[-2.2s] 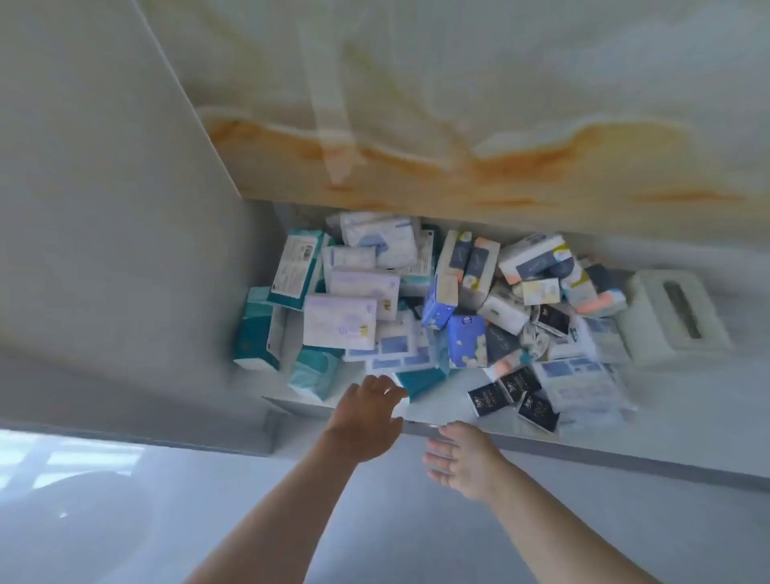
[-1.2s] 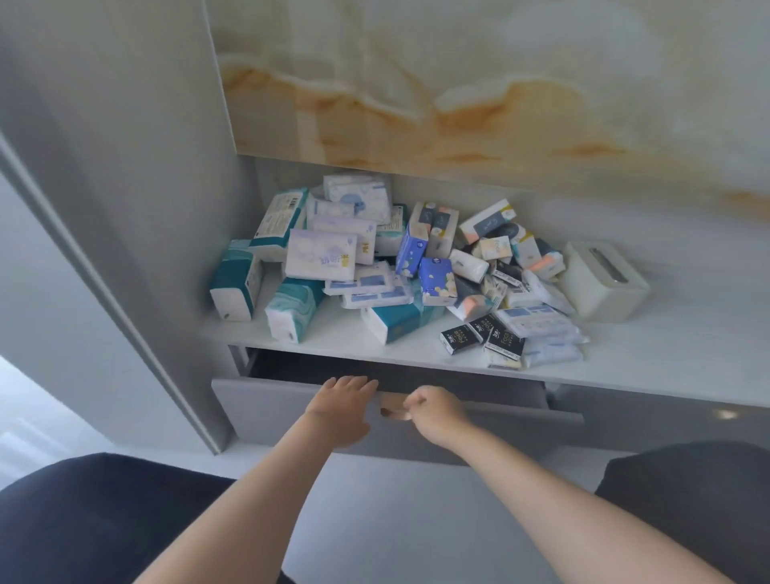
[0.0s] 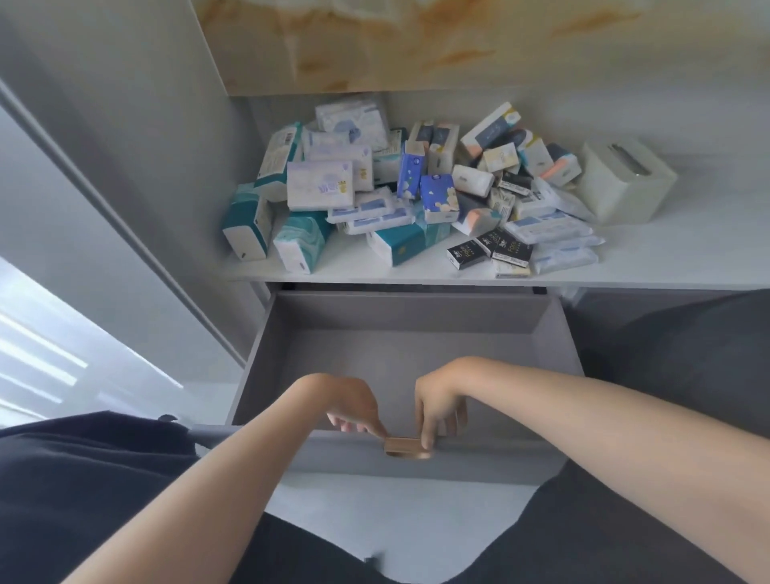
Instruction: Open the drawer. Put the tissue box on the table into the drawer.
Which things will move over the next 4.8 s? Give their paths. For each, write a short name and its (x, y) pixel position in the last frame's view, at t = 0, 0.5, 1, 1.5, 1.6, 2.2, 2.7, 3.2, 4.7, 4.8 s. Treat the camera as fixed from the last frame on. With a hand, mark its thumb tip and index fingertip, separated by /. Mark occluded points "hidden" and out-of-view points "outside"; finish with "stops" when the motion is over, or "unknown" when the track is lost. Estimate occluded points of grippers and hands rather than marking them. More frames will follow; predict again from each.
gray drawer: (403, 383) (414, 367) stops
teal and white tissue pack: (407, 238) (407, 238) (396, 239) (383, 234) (381, 238) (327, 284) (299, 315) (275, 309) (237, 299) (237, 299)
left hand: (389, 433)/(366, 431) (373, 329)/(372, 334) (389, 258)/(359, 230) (398, 242)/(365, 237) (398, 243)/(362, 239) (327, 285)/(324, 242) (277, 318)/(279, 304) (274, 318)/(279, 300) (277, 274)/(276, 213) (294, 284)/(281, 218)
right hand: (426, 449)/(427, 439) (388, 322)/(381, 327) (422, 251)/(402, 219) (404, 268)/(389, 217) (395, 270)/(385, 221) (329, 286)/(340, 275) (287, 327)/(321, 318) (291, 332)/(304, 306) (283, 268)/(289, 215) (283, 271)/(291, 218)

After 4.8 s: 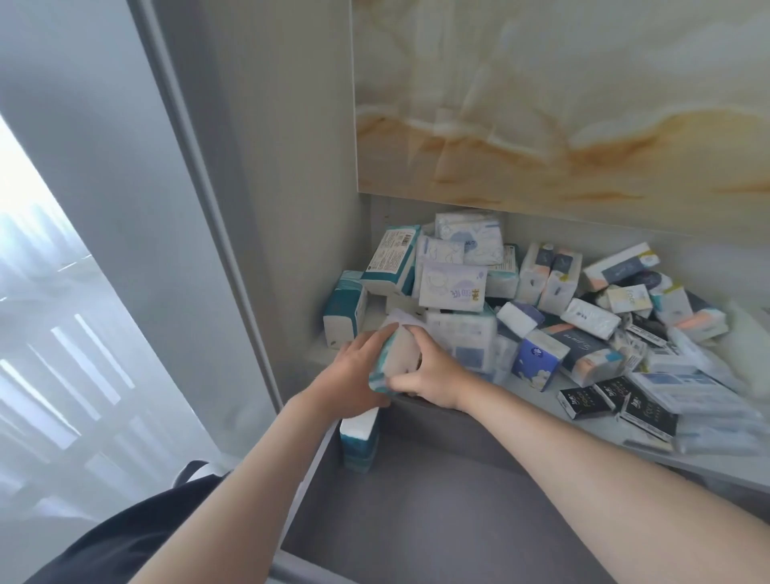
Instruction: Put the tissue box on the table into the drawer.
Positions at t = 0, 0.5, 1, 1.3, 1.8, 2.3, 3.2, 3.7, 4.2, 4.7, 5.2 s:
teal and white tissue pack: (395, 360) (372, 355) (389, 422) (408, 445) (393, 432) stops
teal and white tissue pack: (344, 308) (344, 308) (344, 308) (344, 308) (344, 308) (344, 308) (332, 311) (352, 365) (434, 434) (437, 437) (417, 446)
lavender tissue pack: (407, 321) (410, 344) (398, 347) stops
left hand: (390, 401)/(392, 325) (389, 377)/(362, 312) (404, 436)/(390, 364) (390, 459)/(396, 401) (359, 452)/(386, 414) (366, 372)/(372, 357) (344, 328)/(312, 305) (373, 345)/(346, 316) (426, 405)/(425, 393) (393, 447)/(407, 417) (387, 442)/(405, 416)
right hand: (384, 386)/(399, 324) (438, 379)/(408, 338) (410, 423)/(396, 355) (408, 475)/(411, 410) (396, 443)/(404, 406) (402, 404)/(389, 386) (374, 350)/(346, 308) (339, 395)/(363, 316) (432, 454)/(443, 377) (439, 468)/(431, 405) (414, 457)/(428, 431)

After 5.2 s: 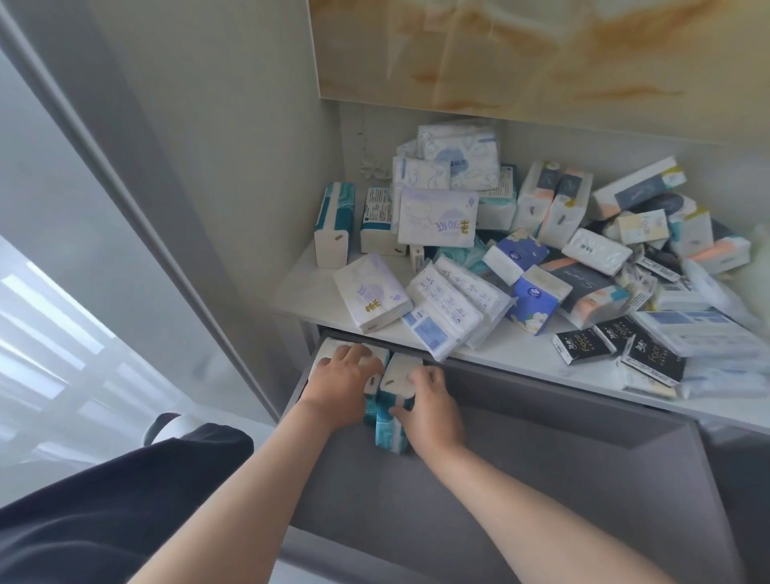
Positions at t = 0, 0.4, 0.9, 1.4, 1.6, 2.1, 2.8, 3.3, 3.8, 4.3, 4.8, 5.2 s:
teal and white tissue pack: (334, 224) (334, 224) (334, 224) (334, 224) (334, 200) (337, 203) (340, 258) (322, 420) (319, 418) (322, 414) (321, 420) (321, 420)
teal and white tissue pack: (379, 220) (379, 220) (379, 220) (379, 220) (379, 220) (379, 220) (379, 220) (379, 220) (379, 220) (379, 220) (379, 220) (368, 204)
left hand: (363, 395)/(383, 366) (382, 408)/(392, 368) (384, 399)/(390, 367) (407, 256)/(408, 257) (367, 231)/(367, 211) (352, 225)/(338, 204) (330, 233)/(333, 221) (298, 396)/(297, 376) (300, 449)/(314, 393) (317, 420)/(323, 370) (359, 261)/(358, 234) (363, 248)/(348, 225)
right hand: (394, 409)/(408, 381) (413, 423)/(415, 397) (407, 413)/(405, 383) (449, 275)/(436, 266) (441, 241)/(425, 232) (348, 237)/(348, 196) (322, 288)/(342, 203) (307, 456)/(311, 376) (306, 460)/(320, 378) (337, 407)/(325, 378) (388, 288)/(369, 244) (385, 240)/(375, 213)

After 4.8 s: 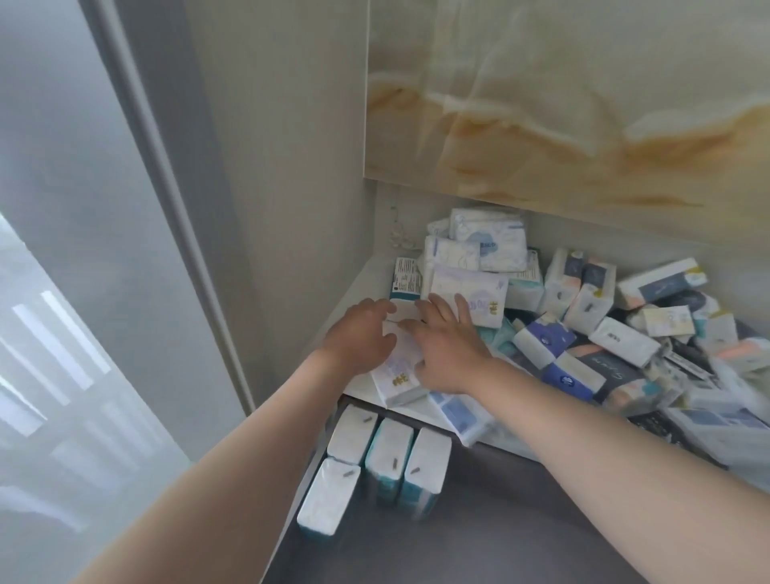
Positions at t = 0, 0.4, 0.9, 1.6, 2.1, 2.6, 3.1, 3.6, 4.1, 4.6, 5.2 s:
teal and white tissue pack: (407, 279) (404, 280) (378, 280) (397, 260) (402, 324) (391, 510) (365, 508) stops
left hand: (392, 332)/(392, 305) (392, 316)/(377, 291) (376, 310)/(371, 281) (394, 290)/(386, 232) (406, 376)/(396, 285) (337, 514)/(354, 457) (361, 531)/(370, 466) (349, 524)/(370, 468) (453, 394)/(460, 373) (488, 308)/(497, 273) (500, 297)/(513, 250)
right hand: (419, 362)/(402, 316) (414, 310)/(405, 283) (392, 307)/(382, 280) (399, 281)/(403, 237) (404, 385)/(425, 262) (402, 554)/(398, 444) (358, 548)/(371, 470) (420, 544)/(392, 466) (504, 380)/(480, 366) (526, 309)/(512, 271) (540, 294)/(523, 252)

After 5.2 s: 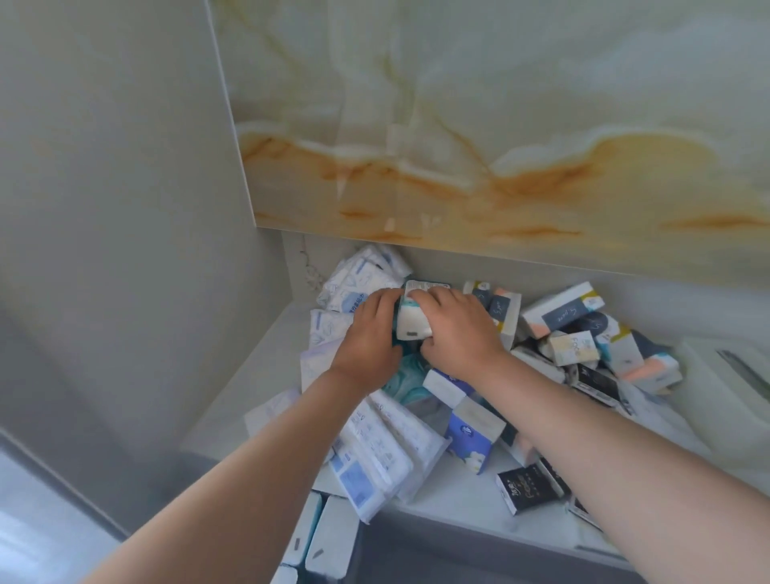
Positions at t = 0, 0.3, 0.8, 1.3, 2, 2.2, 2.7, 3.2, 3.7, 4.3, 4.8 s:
teal and white tissue pack: (417, 311) (412, 336) (333, 521) outside outside outside outside stops
teal and white tissue pack: (409, 376) (409, 376) (409, 376) (409, 376) (409, 376) (409, 376) (409, 376) (393, 363) (409, 354) (416, 323) (278, 497)
left hand: (396, 345)/(403, 294) (428, 378)/(405, 294) outside/(329, 471) outside outside/(316, 549) outside/(316, 551) (382, 415)/(389, 385) (359, 382)/(367, 357) (404, 380)/(392, 332) (404, 342)/(401, 305) (275, 490)/(285, 428)
right hand: (435, 338)/(416, 295) (419, 365)/(417, 311) outside/(313, 454) outside outside/(340, 538) outside/(332, 555) (417, 398)/(398, 374) (408, 400)/(398, 352) (418, 344)/(420, 318) (425, 348)/(419, 298) (344, 502)/(263, 416)

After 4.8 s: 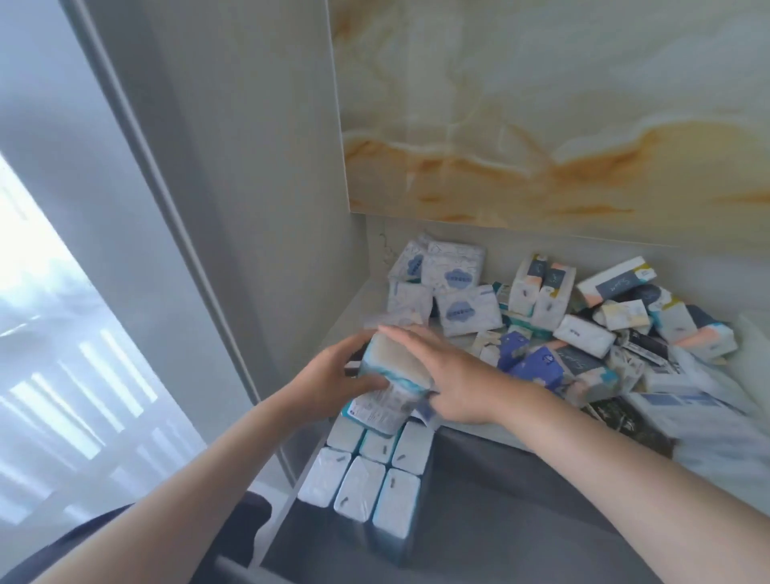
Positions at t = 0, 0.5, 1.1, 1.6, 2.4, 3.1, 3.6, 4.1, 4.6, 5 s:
teal and white tissue pack: (391, 379) (336, 512) (266, 559) (268, 556) (306, 528) stops
teal and white tissue pack: (511, 313) (511, 313) (511, 313) (511, 313) (511, 313) (511, 313) (488, 296) (474, 283) (479, 258) (445, 292)
teal and white tissue pack: hidden hidden hidden hidden hidden (427, 303) (412, 303) (407, 288) (385, 263) (349, 298)
left hand: (385, 381)/(391, 342) (332, 453)/(347, 434) (287, 498)/(305, 481) (292, 543)/(310, 504) (414, 366)/(414, 351) (415, 308)/(412, 272) (412, 313)/(404, 275) (415, 305)/(404, 269) (386, 293)/(374, 241) (355, 322)/(344, 260)
right hand: (431, 396)/(380, 327) (359, 512)/(353, 424) (287, 549)/(300, 493) (328, 537)/(301, 515) (455, 363)/(443, 345) (461, 317)/(454, 288) (492, 318)/(494, 281) (481, 305)/(477, 273) (475, 287)/(491, 242) (429, 307)/(473, 246)

